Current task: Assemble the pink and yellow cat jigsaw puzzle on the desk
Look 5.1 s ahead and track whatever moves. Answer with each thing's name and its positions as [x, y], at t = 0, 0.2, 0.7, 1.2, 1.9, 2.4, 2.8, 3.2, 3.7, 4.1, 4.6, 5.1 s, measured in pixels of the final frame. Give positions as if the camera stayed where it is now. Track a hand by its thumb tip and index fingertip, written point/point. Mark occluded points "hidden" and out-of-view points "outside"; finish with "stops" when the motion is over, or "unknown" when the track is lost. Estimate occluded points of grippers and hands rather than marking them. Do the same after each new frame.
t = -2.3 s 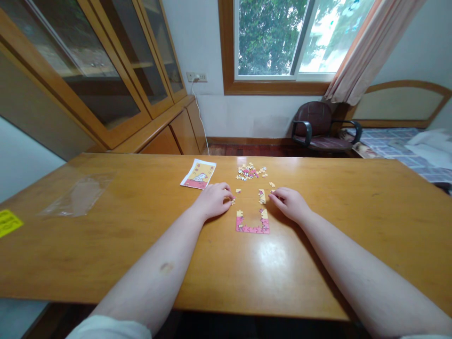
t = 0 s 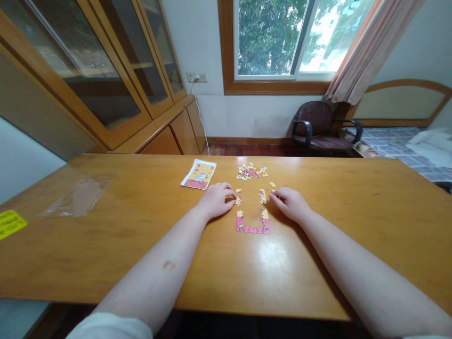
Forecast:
left hand: [234, 200]/[236, 201] [235, 200]/[236, 200] [236, 203]/[238, 202] [236, 203]/[238, 191] [236, 203]/[238, 190] [237, 203]/[241, 201] [238, 204]/[242, 196] [242, 213]/[243, 213] [241, 211]/[242, 211] [226, 188]/[228, 190] [230, 191]/[231, 193] [238, 201]/[240, 190]
right hand: [270, 196]/[274, 204] [271, 196]/[274, 203] [271, 196]/[274, 203] [267, 200]/[266, 200] [264, 215]/[257, 201] [264, 205]/[261, 201] [264, 207]/[260, 200] [264, 218]/[264, 212] [266, 206]/[265, 205] [292, 187]/[285, 187] [273, 192]/[274, 193] [274, 194]/[276, 193]

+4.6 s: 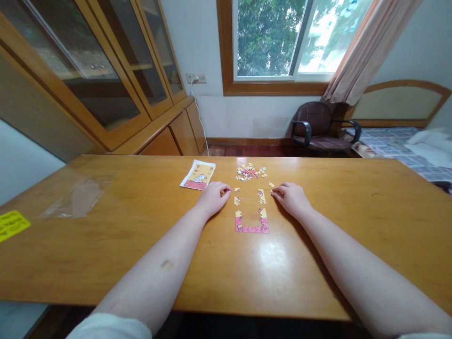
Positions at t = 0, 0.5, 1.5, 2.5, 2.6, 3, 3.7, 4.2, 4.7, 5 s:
left hand: [230, 191]/[231, 193] [237, 201]/[240, 191] [237, 199]/[239, 191] [237, 199]/[240, 191] [237, 199]/[240, 191] [237, 199]/[240, 191] [236, 199]/[240, 194] [236, 201]/[239, 200] stops

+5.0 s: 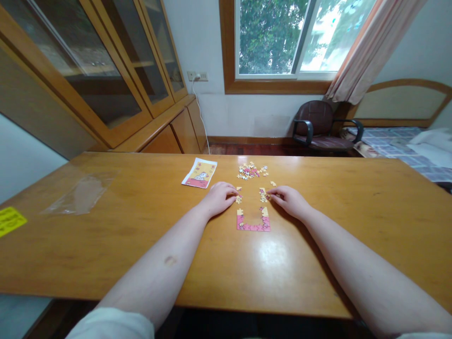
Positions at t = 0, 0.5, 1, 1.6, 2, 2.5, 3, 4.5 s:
small yellow puzzle piece: [268, 196] [269, 195] [269, 195] [269, 195] [269, 196] [272, 194] hidden [238, 190]
left hand: [236, 197]/[239, 197] [235, 196]/[239, 197] [236, 198]/[239, 199] [236, 198]/[239, 198] [236, 197]/[239, 198] [234, 195]/[237, 195] [231, 190]/[234, 190] [236, 213]/[240, 202]
right hand: [271, 196]/[267, 195] [272, 196]/[268, 193] [271, 196]/[267, 194] [271, 196]/[268, 194] [272, 196]/[268, 195] [274, 195]/[269, 193] [275, 194]/[269, 193] [242, 191]/[240, 192]

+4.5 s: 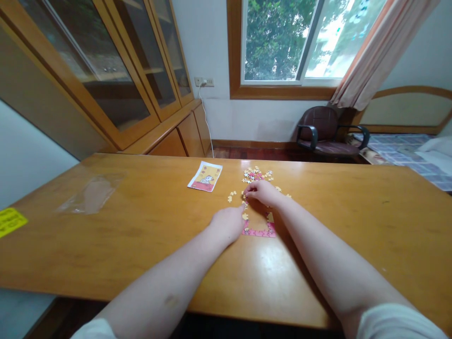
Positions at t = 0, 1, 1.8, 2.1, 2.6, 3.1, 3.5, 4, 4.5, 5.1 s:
left hand: [241, 218]/[245, 206] [243, 218]/[244, 208] [242, 219]/[245, 206] [242, 219]/[244, 205] [243, 219]/[245, 207] [243, 215]/[245, 209] [245, 204]/[246, 193] [247, 205]/[249, 195] [241, 196]/[246, 189] [241, 194]/[241, 191]
right hand: [247, 195]/[245, 196] [245, 199]/[242, 198] [245, 195]/[242, 195] [246, 195]/[242, 194] [245, 201]/[242, 196] [248, 193]/[246, 191] [252, 189]/[251, 188] [252, 191]/[250, 192] [249, 191]/[247, 189] [243, 191]/[244, 190]

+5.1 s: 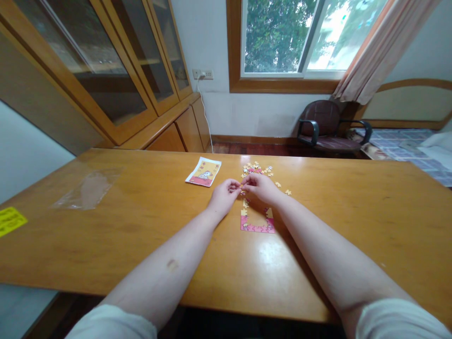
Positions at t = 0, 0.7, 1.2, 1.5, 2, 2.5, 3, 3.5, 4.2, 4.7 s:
small yellow puzzle piece: [242, 189] [253, 177] [264, 188] [262, 194] [263, 194] [273, 187] [275, 185] stops
left hand: [241, 190]/[240, 187] [239, 188]/[241, 184] [238, 189]/[242, 186] [241, 193]/[245, 189] [246, 200]/[247, 194] [248, 202]/[248, 192] [238, 191]/[240, 186] [250, 203]/[254, 203] [263, 239]/[270, 227] [266, 235]/[270, 228]
right hand: [242, 187]/[243, 186] [257, 176]/[251, 175] [264, 190]/[264, 189] [265, 194]/[262, 193] [266, 195]/[263, 195] [277, 191]/[275, 191] [278, 189]/[277, 190] [274, 198]/[269, 192] [275, 220]/[270, 210] [274, 218]/[270, 211]

